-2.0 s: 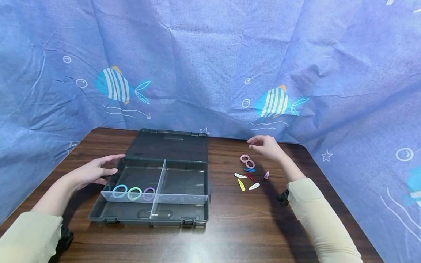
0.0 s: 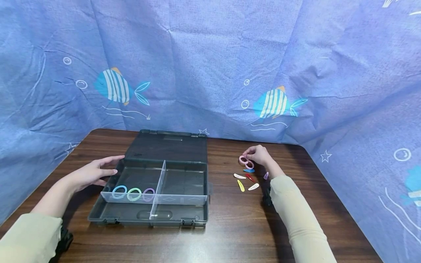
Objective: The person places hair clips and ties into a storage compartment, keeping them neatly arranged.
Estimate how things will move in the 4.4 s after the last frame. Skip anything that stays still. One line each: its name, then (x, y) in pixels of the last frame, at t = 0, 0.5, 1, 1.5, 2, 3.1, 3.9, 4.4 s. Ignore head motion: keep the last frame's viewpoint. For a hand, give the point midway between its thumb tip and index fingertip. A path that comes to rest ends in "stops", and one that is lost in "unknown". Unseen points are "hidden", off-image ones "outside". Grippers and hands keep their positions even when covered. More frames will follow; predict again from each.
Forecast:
pink hair tie: (243, 159) (241, 155) (238, 147) (234, 139) (221, 132) (172, 131) (143, 149) (132, 163)
right hand: (245, 157) (242, 153) (239, 144) (234, 135) (221, 128) (171, 125) (142, 144) (130, 157)

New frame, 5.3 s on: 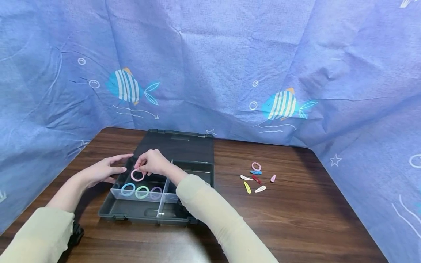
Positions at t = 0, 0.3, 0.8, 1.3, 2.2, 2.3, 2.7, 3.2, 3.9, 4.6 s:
right hand: (135, 170) (134, 172) (134, 179) (135, 175) (139, 171) (141, 171) (148, 170) (165, 161) (208, 151) (247, 147)

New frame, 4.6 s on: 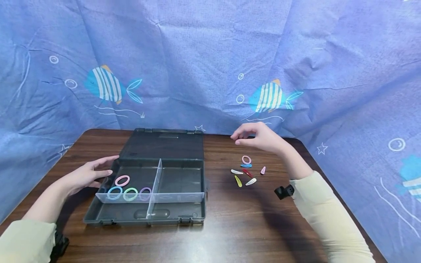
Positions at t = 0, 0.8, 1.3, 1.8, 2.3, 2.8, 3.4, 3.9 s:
right hand: (234, 142) (245, 147) (248, 151) (250, 157) (248, 158) (247, 159) (247, 158) (246, 154)

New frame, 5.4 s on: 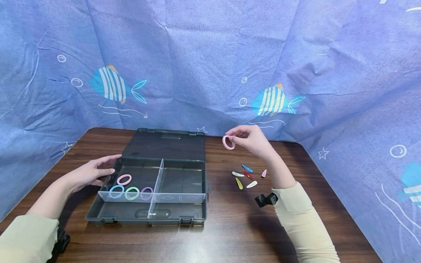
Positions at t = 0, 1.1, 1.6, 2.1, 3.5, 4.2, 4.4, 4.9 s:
pink hair tie: (228, 142) (179, 136) (155, 139) (138, 149) (138, 179) stops
right hand: (228, 137) (176, 130) (150, 133) (132, 145) (131, 178) (130, 179) (131, 176) (133, 174)

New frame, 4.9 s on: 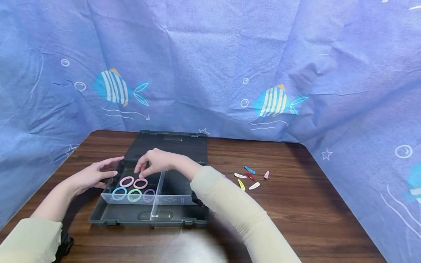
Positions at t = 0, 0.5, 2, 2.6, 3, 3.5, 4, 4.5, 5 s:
right hand: (136, 175) (140, 171) (225, 166) (245, 178) (249, 184) (251, 187) (253, 187) (252, 189) (250, 184)

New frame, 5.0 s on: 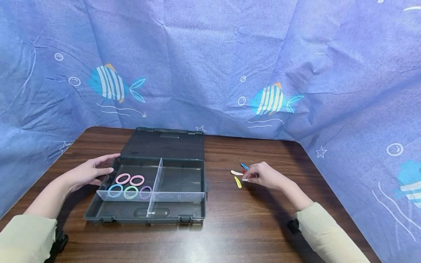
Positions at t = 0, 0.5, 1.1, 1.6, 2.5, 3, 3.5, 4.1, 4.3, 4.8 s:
white hair clip: (246, 180) (233, 171) (213, 164) (195, 166) (170, 173) (168, 184) (167, 190) stops
right hand: (246, 182) (234, 173) (213, 166) (195, 167) (169, 174) (165, 185) (164, 191) (165, 191) (166, 188) (180, 180)

